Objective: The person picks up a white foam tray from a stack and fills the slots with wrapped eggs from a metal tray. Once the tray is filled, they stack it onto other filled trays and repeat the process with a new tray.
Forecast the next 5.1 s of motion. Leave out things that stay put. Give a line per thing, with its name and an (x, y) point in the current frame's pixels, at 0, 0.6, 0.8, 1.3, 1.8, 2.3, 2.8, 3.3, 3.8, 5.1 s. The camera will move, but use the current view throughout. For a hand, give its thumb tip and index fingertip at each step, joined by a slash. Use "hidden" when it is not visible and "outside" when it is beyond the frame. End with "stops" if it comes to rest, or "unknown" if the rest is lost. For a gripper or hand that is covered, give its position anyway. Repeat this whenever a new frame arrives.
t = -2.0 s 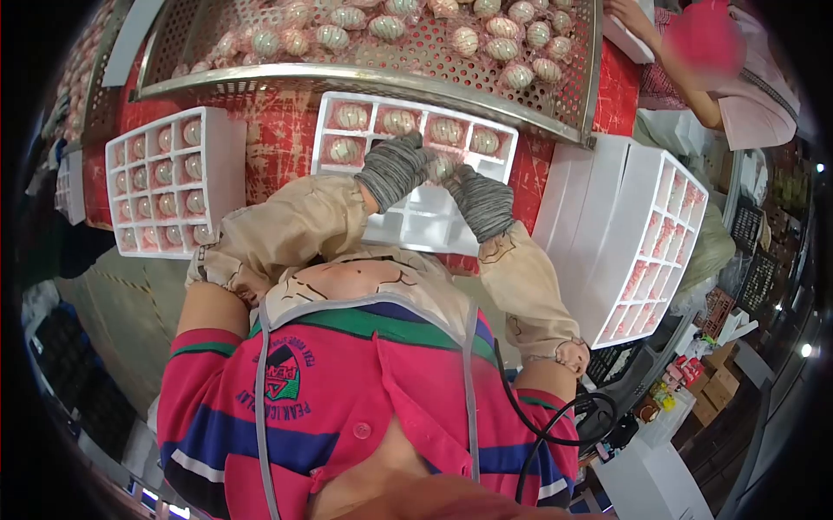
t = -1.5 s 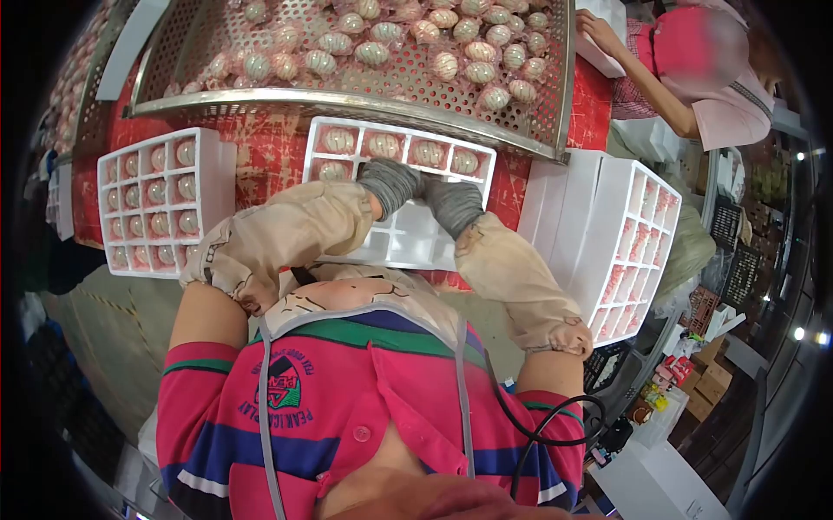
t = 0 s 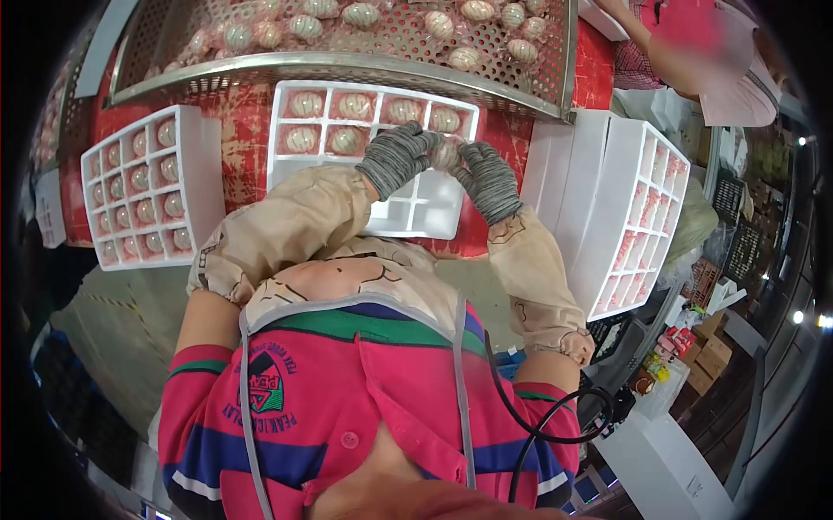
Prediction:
wrapped egg: hidden hidden (463, 57) (493, 77) (447, 200) (443, 196) (433, 185) stops
wrapped egg: hidden hidden hidden hidden hidden hidden hidden hidden (444, 119) (385, 181)
left hand: (430, 162)/(438, 142) (432, 149)/(430, 148) (434, 144)/(440, 136) (408, 153)/(412, 145) (426, 208)/(432, 188) (426, 202)/(431, 189) (417, 191)/(414, 185) (438, 31)/(440, 22) (438, 147)/(469, 107) (395, 84)/(395, 72)
right hand: (454, 169)/(462, 145) (466, 119)/(466, 116) (468, 60)/(469, 38) (500, 81)/(502, 55) (446, 233)/(453, 199) (445, 217)/(459, 194) (445, 192)/(449, 174) (452, 212)/(460, 193) (450, 201)/(457, 192) (419, 164)/(425, 158)

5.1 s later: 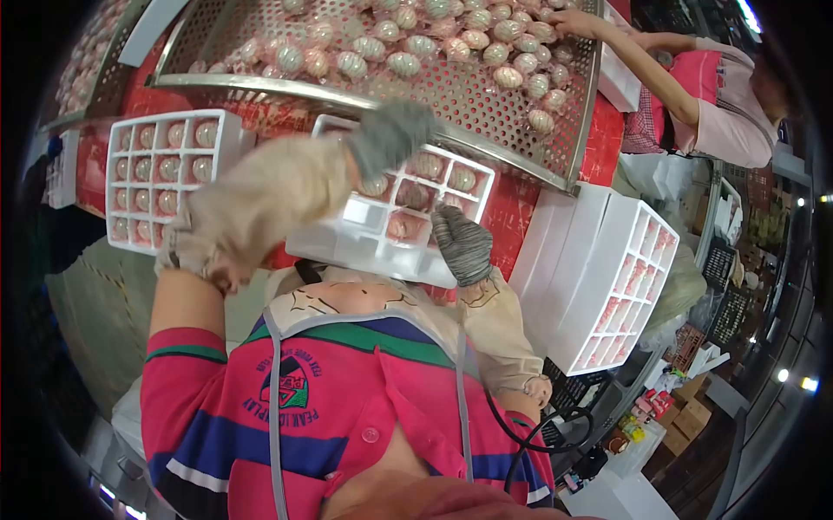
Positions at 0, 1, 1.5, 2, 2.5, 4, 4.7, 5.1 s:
wrapped egg: hidden hidden hidden hidden (376, 67) hidden (320, 202) (320, 202)
wrapped egg: hidden hidden hidden hidden hidden hidden (364, 95) (302, 242)
left hand: (429, 143)/(430, 131) (352, 231)/(355, 202) (350, 216)/(357, 204) (363, 73)/(371, 56) (364, 39)/(378, 37) (308, 209)/(306, 194) (291, 235)/(287, 212) (288, 249)/(284, 223)
right hand: (438, 218)/(443, 214) (381, 242)/(391, 225) (368, 228)/(384, 219) (371, 228)/(382, 220) (403, 216)/(405, 205) (325, 191)/(323, 180) (381, 69)/(346, 87) (306, 239)/(315, 216)

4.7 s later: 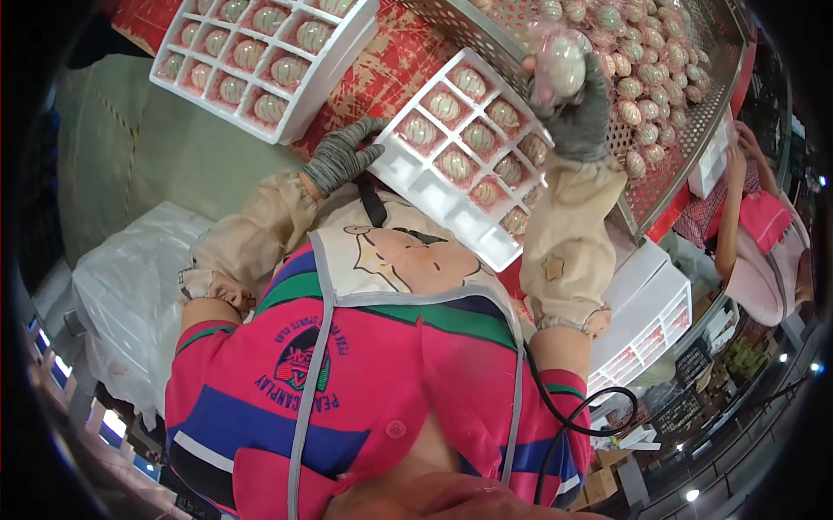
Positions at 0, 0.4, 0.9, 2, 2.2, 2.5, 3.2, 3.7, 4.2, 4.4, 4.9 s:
wrapped egg: (561, 65) (387, 163) (395, 164) stops
wrapped egg: hidden hidden hidden hidden (528, 52) (448, 206) (434, 192) stops
wrapped egg: hidden hidden hidden hidden hidden hidden hidden hidden (557, 19) (494, 196) (471, 231)
left hand: (375, 150)/(382, 124) (374, 164)/(380, 134) (375, 165)/(384, 145) outside (497, 102)/(517, 81) (430, 225)/(459, 187) (430, 189)/(433, 183) (528, 32)/(540, 23) (557, 40)/(575, 7) (484, 209)/(517, 166) (457, 236)/(476, 217)
right hand: (594, 56)/(551, 47) (394, 161)/(411, 143) (411, 180)/(418, 176) (477, 206)/(484, 192) (506, 202)/(505, 192) (463, 228)/(474, 212) (447, 210)/(451, 193) (468, 218)/(473, 208) (674, 267)/(679, 252) (554, 245)/(553, 232) (472, 249)/(491, 239)

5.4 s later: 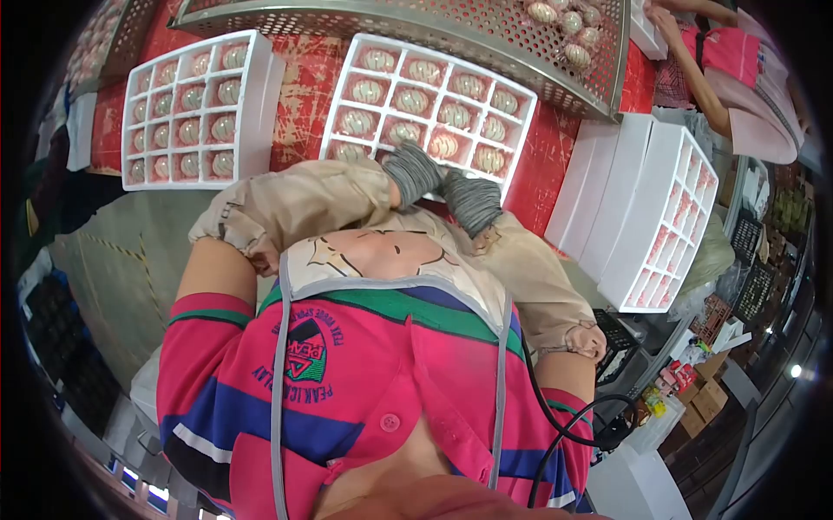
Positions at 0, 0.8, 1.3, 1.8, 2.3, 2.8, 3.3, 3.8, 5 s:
white foam tray: (427, 123) (427, 123) (427, 123) (427, 123) (427, 123) (427, 123) (420, 132) (214, 114) (161, 129)
wrapped egg: hidden hidden (483, 177) (486, 195) stops
left hand: (427, 180)/(425, 173) outside (501, 161)/(505, 150) (471, 200)/(486, 184) (473, 193)/(468, 192) (386, 91)/(369, 62) (355, 122)/(333, 94) (122, 133)/(125, 109) (106, 163)/(78, 161)
right hand: (441, 188)/(455, 177) (498, 156)/(497, 151) (511, 174)/(513, 172) (507, 200)/(517, 190) (487, 206)/(498, 191) (508, 182)/(513, 168) (517, 145)/(487, 127) (306, 112)/(300, 81) (311, 193)/(295, 146)

